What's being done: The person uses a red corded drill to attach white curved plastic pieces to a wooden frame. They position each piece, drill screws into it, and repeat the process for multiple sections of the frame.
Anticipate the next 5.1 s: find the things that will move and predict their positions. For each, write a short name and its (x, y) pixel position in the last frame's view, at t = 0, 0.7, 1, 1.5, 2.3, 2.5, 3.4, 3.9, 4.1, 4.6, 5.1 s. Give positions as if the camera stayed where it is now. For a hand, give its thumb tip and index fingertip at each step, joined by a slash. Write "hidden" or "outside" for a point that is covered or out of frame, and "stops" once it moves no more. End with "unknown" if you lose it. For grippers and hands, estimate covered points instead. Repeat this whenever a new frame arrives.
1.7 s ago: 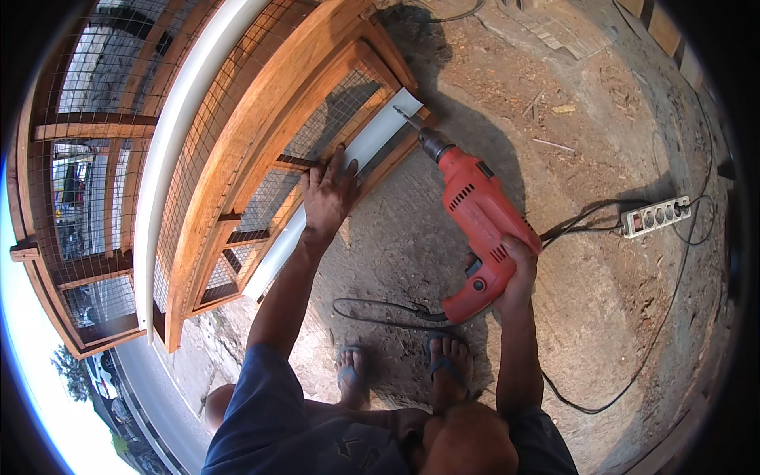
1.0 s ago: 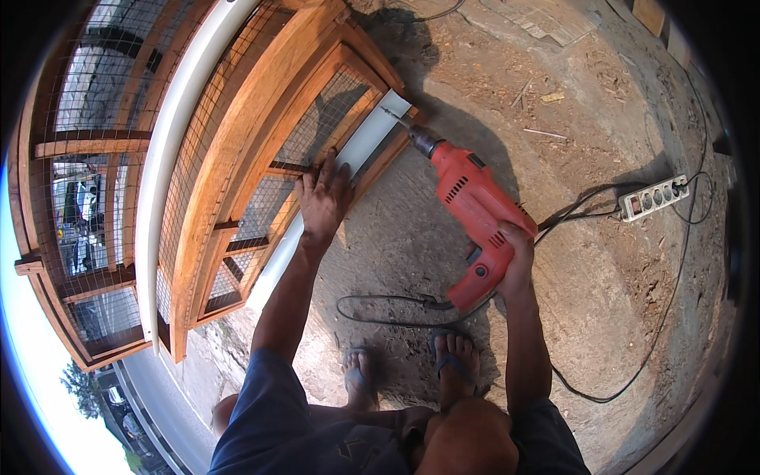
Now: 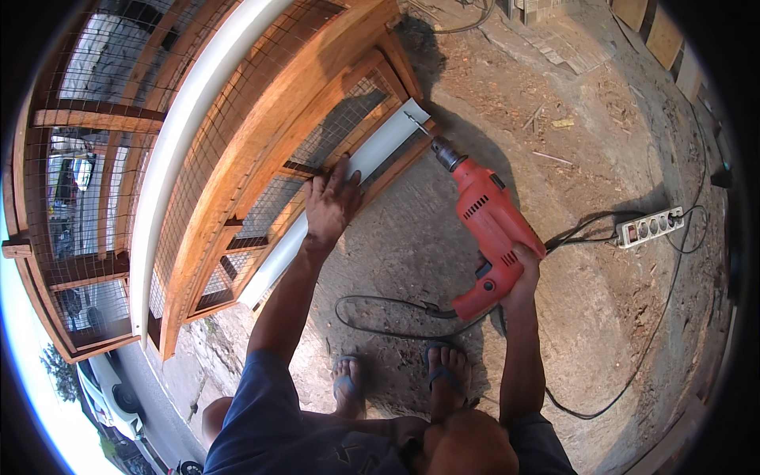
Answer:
right hand: (521, 243)/(496, 233) (518, 237)/(503, 221) (516, 236)/(507, 215) (517, 236)/(507, 214) (521, 244)/(502, 230) (521, 241)/(500, 228) (520, 241)/(499, 227) (520, 237)/(501, 224) (517, 237)/(502, 221) (517, 233)/(496, 225) (508, 225)/(494, 212)

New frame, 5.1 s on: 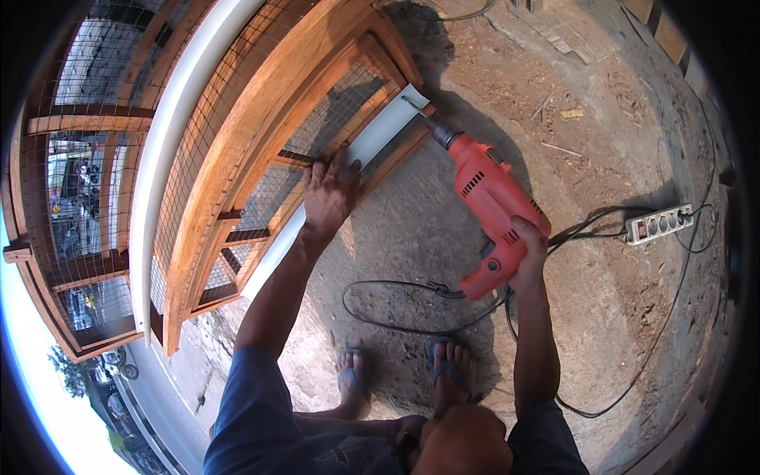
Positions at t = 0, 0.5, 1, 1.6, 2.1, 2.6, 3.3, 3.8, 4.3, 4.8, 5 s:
red corded drill: (493, 195) (492, 191) (517, 237) (500, 221) (510, 270) (509, 294) (496, 334) (495, 330) (510, 319) stops
white curved plastic piece: (306, 204) (314, 206) (316, 208) (326, 189) (312, 201) (319, 200) stops
left hand: (355, 179)/(356, 164) (359, 177)/(359, 163) (372, 176)/(361, 158) (386, 143)/(381, 120) (362, 186)/(364, 168) (261, 325)/(262, 323) (396, 259)/(396, 253) (495, 264)/(497, 262) (505, 257)/(504, 254) (511, 249)/(511, 246) (516, 248)/(517, 243)
right hand: (516, 218)/(501, 205) (518, 217)/(502, 203) (545, 267)/(522, 253) (525, 250)/(508, 237) (529, 297)/(522, 281) (542, 315)/(515, 308) (517, 349)/(491, 340) (515, 349)/(493, 335) (524, 341)/(506, 331) stops

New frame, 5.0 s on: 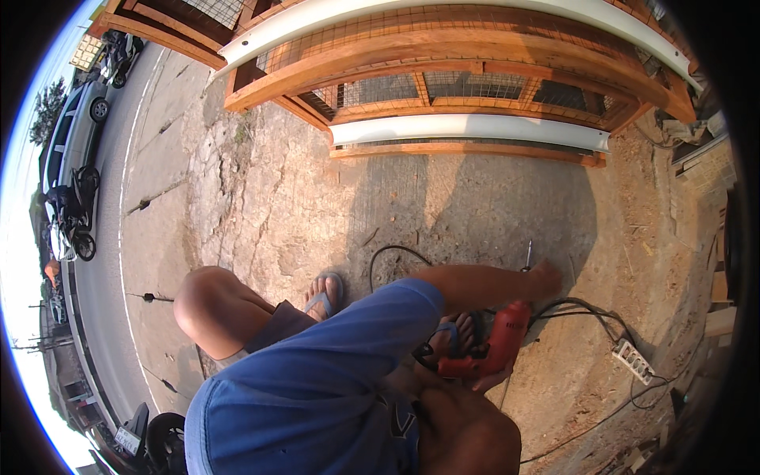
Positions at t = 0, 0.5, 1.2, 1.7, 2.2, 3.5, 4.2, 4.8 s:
red corded drill: (506, 338) (516, 334) (372, 239) (346, 257) (353, 259) (378, 253) (374, 248) (364, 240)
left hand: (546, 290)/(548, 288) (547, 243)/(552, 241) (318, 163)/(324, 155) (313, 151)/(315, 143) (309, 148)/(312, 137) (349, 148)/(347, 142) stops
right hand: (509, 360)/(493, 345) (514, 361)/(499, 346) (379, 276)/(394, 243) (345, 286)/(357, 266) (363, 284)/(358, 265) (396, 284)/(377, 262) (382, 283)/(375, 262) (368, 273)/(362, 255)

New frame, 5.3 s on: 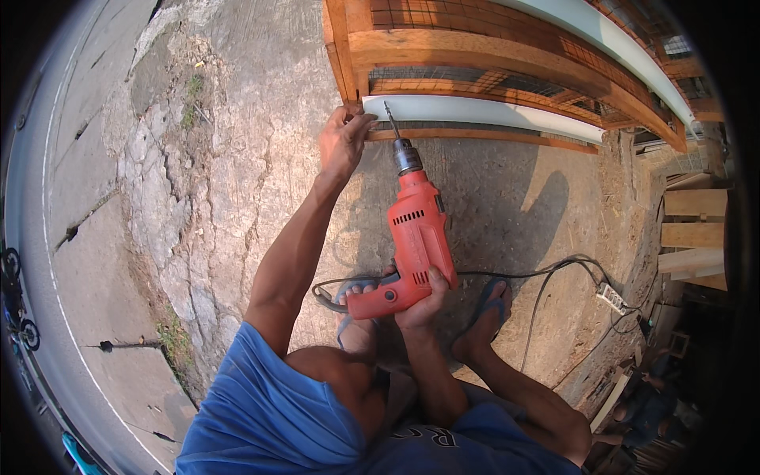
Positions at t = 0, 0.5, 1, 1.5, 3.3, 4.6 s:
left hand: (370, 124)/(373, 116) (371, 126)/(372, 118) (371, 113)/(351, 105) (378, 102)/(345, 82) (369, 107)/(357, 110) (369, 102)/(359, 109)

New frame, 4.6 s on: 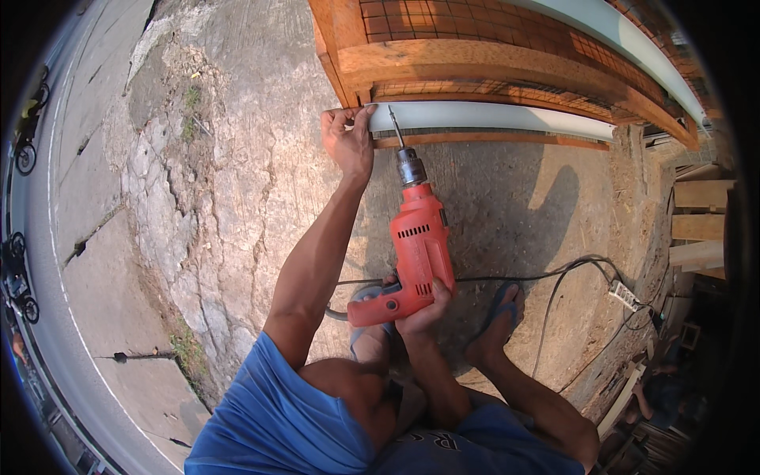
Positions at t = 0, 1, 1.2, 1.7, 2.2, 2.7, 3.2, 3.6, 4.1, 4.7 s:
left hand: (372, 108)/(362, 114) (382, 107)/(347, 92) (378, 107)/(344, 92) (375, 118)/(360, 101) (367, 116)/(374, 103) (367, 115)/(372, 102) (370, 115)/(371, 103) (372, 113)/(371, 103) (372, 113)/(371, 104) (379, 111)/(342, 94)

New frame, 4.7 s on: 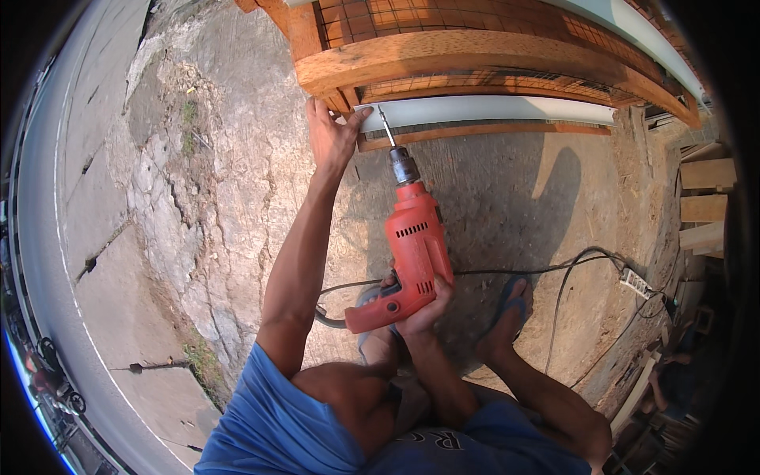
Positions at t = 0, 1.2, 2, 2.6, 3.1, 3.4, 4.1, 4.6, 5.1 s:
red corded drill: (418, 242) (404, 239) (403, 235) (407, 232) (408, 232) (424, 237) (458, 259) stops
white curved plastic piece: (489, 108) (488, 106) (489, 106) (488, 105) (488, 106) (497, 104) (506, 105) (505, 103) (498, 100)
left hand: (371, 112)/(334, 99) (368, 109)/(339, 84) (371, 111)/(339, 86) (370, 111)/(343, 84) (368, 108)/(337, 84) (365, 108)/(333, 91) (417, 150)/(408, 144) (436, 121)/(443, 90) (431, 114)/(442, 86)
right hand: (441, 273)/(411, 252) (427, 271)/(397, 249) (420, 269)/(399, 251) (415, 270)/(399, 251) (422, 267)/(403, 246) (438, 272)/(427, 247) (479, 263)/(500, 261) (524, 117)/(515, 93) (505, 113)/(503, 87)

